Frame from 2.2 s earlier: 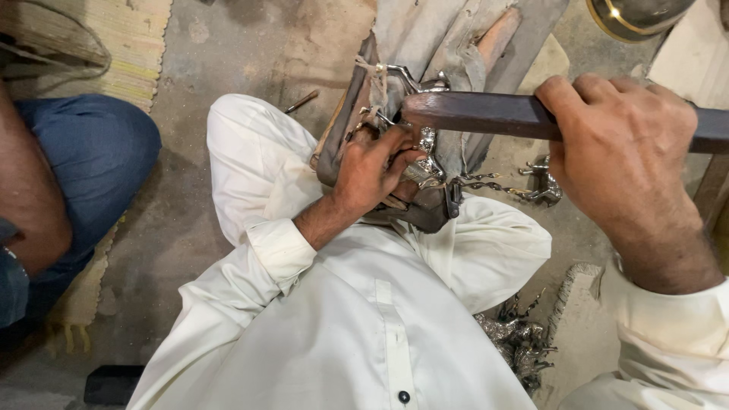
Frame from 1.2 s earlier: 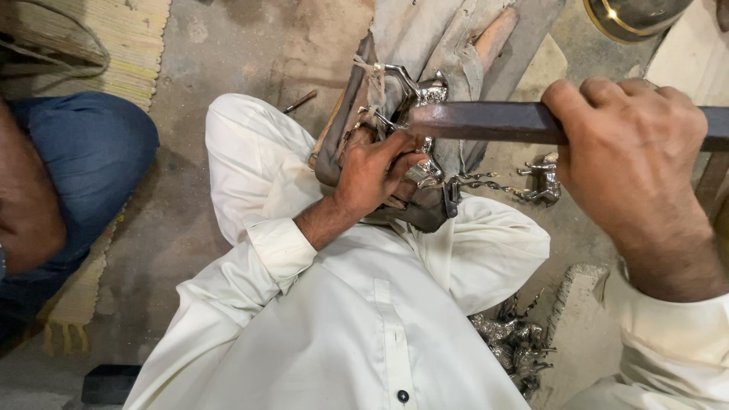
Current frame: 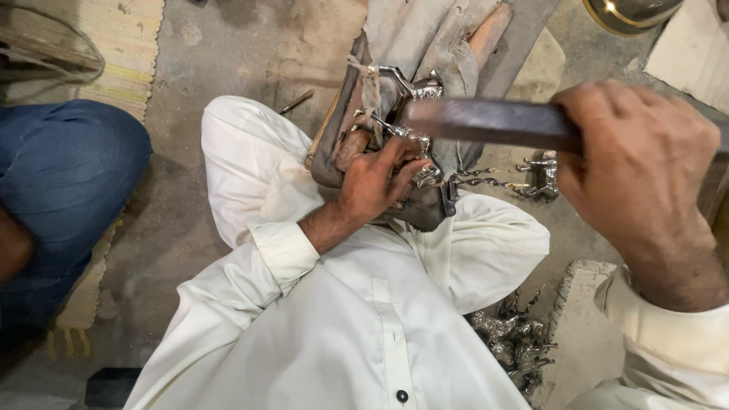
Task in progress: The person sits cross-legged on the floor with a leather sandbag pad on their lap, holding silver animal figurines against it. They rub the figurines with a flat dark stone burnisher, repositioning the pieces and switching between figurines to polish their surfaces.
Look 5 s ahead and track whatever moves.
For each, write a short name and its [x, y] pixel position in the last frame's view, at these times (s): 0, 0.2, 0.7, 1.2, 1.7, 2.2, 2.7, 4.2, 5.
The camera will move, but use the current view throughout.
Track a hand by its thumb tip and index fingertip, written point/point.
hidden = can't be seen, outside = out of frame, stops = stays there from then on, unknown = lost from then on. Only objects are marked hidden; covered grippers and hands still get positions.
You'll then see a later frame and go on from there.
dark wooden striking bar: [564, 128] [559, 137] [577, 132] [497, 188] [466, 208] [526, 177] [551, 89] [575, 112] [582, 113]
small rusty chisel: hidden hidden [376, 111] [364, 51] [392, 17] [418, 70] [432, 87] [439, 104] [435, 113]
engraved silver antelope figurine: [419, 137] [419, 137] [419, 137] [415, 122] [421, 120] [422, 118] [411, 105] stops
left hand: [425, 165]/[414, 145] [425, 167]/[411, 153] [398, 138]/[387, 118] [396, 73]/[383, 55] [415, 45]/[405, 24] [429, 105]/[417, 78] [429, 111]/[421, 89] [418, 127]/[431, 100] [419, 133]/[433, 104]
right hand: [565, 122]/[571, 112] [574, 145]/[568, 123] [554, 155]/[585, 146] [454, 201]/[459, 204] [431, 220]/[436, 213] [502, 187]/[503, 174] [522, 124]/[549, 104] [589, 128]/[597, 107] [596, 136]/[594, 116]

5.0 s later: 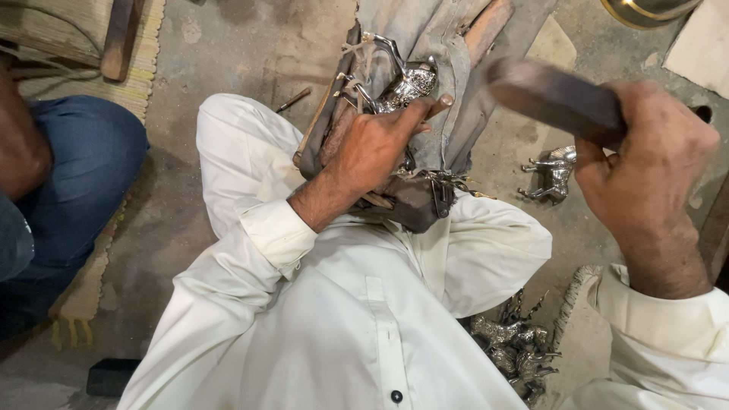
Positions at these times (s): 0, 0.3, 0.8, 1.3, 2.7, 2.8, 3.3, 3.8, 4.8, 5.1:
dark wooden striking bar: [587, 110] [580, 128] [579, 131] [676, 81] [590, 88] [570, 103] [575, 93] [570, 96] [557, 99] [571, 86]
small rusty chisel: [433, 110] [433, 122] [433, 127] [415, 122] [420, 112] [421, 122] [419, 116] [418, 121] [412, 122] [411, 123]
left hand: [416, 131]/[430, 101] [421, 139]/[434, 112] [414, 140]/[432, 114] [416, 137]/[418, 112] [415, 137]/[417, 108] [419, 138]/[421, 111] [413, 137]/[412, 114] [419, 139]/[413, 118] [416, 148]/[412, 129] [417, 141]/[406, 126]
right hand: [602, 135]/[599, 113] [593, 143]/[591, 114] [591, 144]/[588, 121] [581, 125]/[622, 104] [588, 113]/[592, 84] [586, 114]/[581, 89] [591, 105]/[585, 82] [579, 105]/[571, 77] [573, 105]/[553, 81] [576, 99]/[577, 71]

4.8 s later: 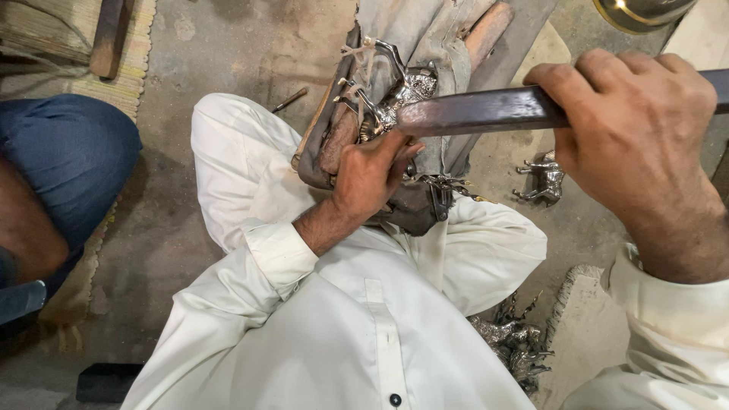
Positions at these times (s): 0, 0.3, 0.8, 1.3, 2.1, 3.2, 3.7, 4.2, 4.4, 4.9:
dark wooden striking bar: [556, 106] [569, 94] [572, 95] [576, 89] [559, 112] [566, 117] [535, 114] [567, 105] [565, 86] [571, 105]
small rusty chisel: [411, 125] [409, 125] [420, 131] [421, 132] hidden [419, 137] [435, 79] [450, 99] [385, 106] [163, 124]
engraved silver antelope figurine: [394, 109] [394, 109] [394, 109] [394, 109] [394, 109] [394, 109] [405, 138] [404, 126] stops
left hand: [414, 151]/[411, 132] [415, 143]/[405, 129] [419, 150]/[414, 128] [422, 152]/[420, 127] [418, 152]/[413, 136] [412, 154]/[417, 131] [437, 112]/[427, 77] [431, 114]/[442, 91] [404, 118]/[401, 89] [169, 110]/[144, 98]
right hand: [571, 112]/[552, 89] [574, 107]/[576, 80] [574, 105]/[572, 87] [573, 104]/[571, 88] [557, 115]/[556, 93] [572, 122]/[567, 97] [522, 149]/[541, 126] [562, 109]/[582, 90] [552, 117]/[575, 102] [649, 107]/[692, 86]

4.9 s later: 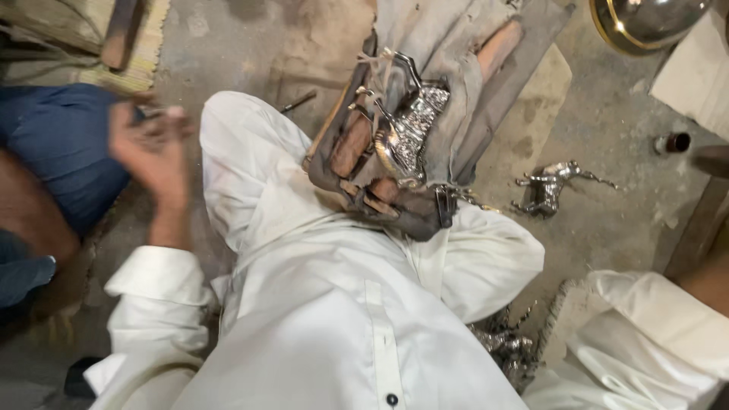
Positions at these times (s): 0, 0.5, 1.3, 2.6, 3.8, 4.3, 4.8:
dark wooden striking bar: [573, 121] [578, 139] [582, 118] hidden [594, 147] [594, 149] [586, 155]
small rusty chisel: [171, 116] [444, 82] [454, 104] [453, 114] [452, 129] [454, 137] [451, 139]
left hand: [178, 103]/[154, 90] [445, 118]/[439, 84] [437, 125]/[444, 97] [434, 134]/[440, 112] [427, 140]/[443, 116] [424, 148]/[445, 125] [429, 152]/[441, 131]
right hand: [648, 126]/[689, 108] [547, 173]/[561, 144] [575, 122]/[585, 87] [688, 107]/outside [596, 157]/[597, 135] [595, 157]/[595, 141] [589, 168]/[591, 143]

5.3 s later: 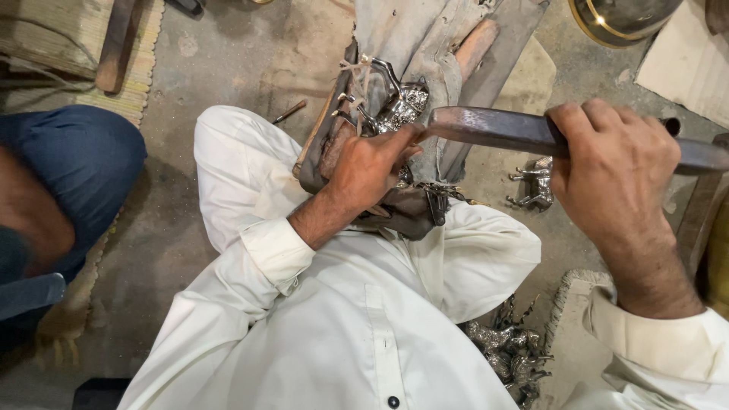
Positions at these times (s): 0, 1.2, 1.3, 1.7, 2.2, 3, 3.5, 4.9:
dark wooden striking bar: [569, 139] [566, 110] [565, 110] [567, 110] [564, 121] [520, 220] [600, 140] [557, 137]
small rusty chisel: [420, 136] [419, 133] [420, 133] [417, 133] [418, 139] [374, 95] [412, 127] [407, 130]
left hand: [414, 151]/[420, 126] [411, 156]/[411, 132] [415, 157]/[411, 134] [414, 157]/[407, 133] [418, 163]/[411, 140] [379, 132]/[380, 107] [400, 147]/[415, 119] [404, 155]/[403, 130]
right hand: [567, 143]/[562, 119] [564, 123]/[564, 93] [560, 112]/[566, 86] [564, 124]/[562, 93] [556, 124]/[553, 104] [497, 222]/[506, 218] [550, 152]/[578, 141] [560, 144]/[555, 121]

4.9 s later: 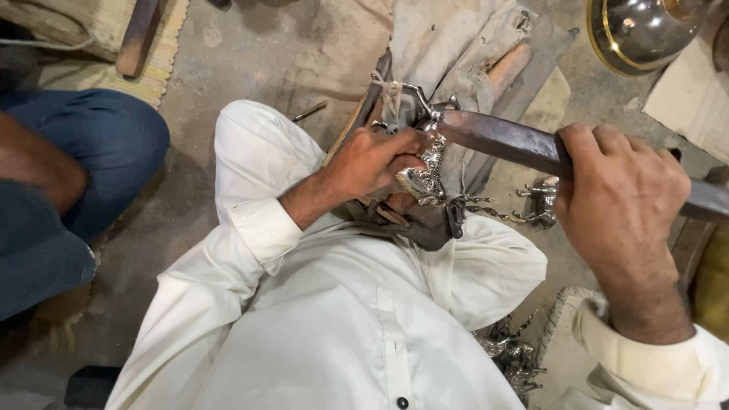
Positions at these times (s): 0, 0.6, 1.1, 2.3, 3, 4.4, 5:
dark wooden striking bar: [575, 162] [466, 271] hidden hidden hidden hidden hidden
small rusty chisel: [426, 140] [326, 93] hidden hidden hidden hidden hidden
engraved silver antelope figurine: [426, 163] [426, 163] [426, 163] [420, 157] [419, 155] [407, 154] [404, 150]
beige tying cord: [390, 92] [390, 92] [380, 91] [381, 109] [375, 146] [346, 193] [346, 193]
grey cloth strap: hidden hidden [442, 207] [450, 204] [450, 206] [454, 199] [461, 184]
left hand: [421, 165]/[423, 140] [339, 106]/[341, 95] [378, 56]/[387, 54] [368, 89]/[363, 96] [370, 146]/[379, 138] [363, 137]/[360, 134] [354, 139]/[346, 137]
right hand: [577, 168]/[575, 146] [476, 265]/[485, 252] [462, 196]/[455, 197] [464, 205]/[460, 206] [475, 204]/[456, 206] [457, 209]/[467, 184] [492, 171]/[496, 163]

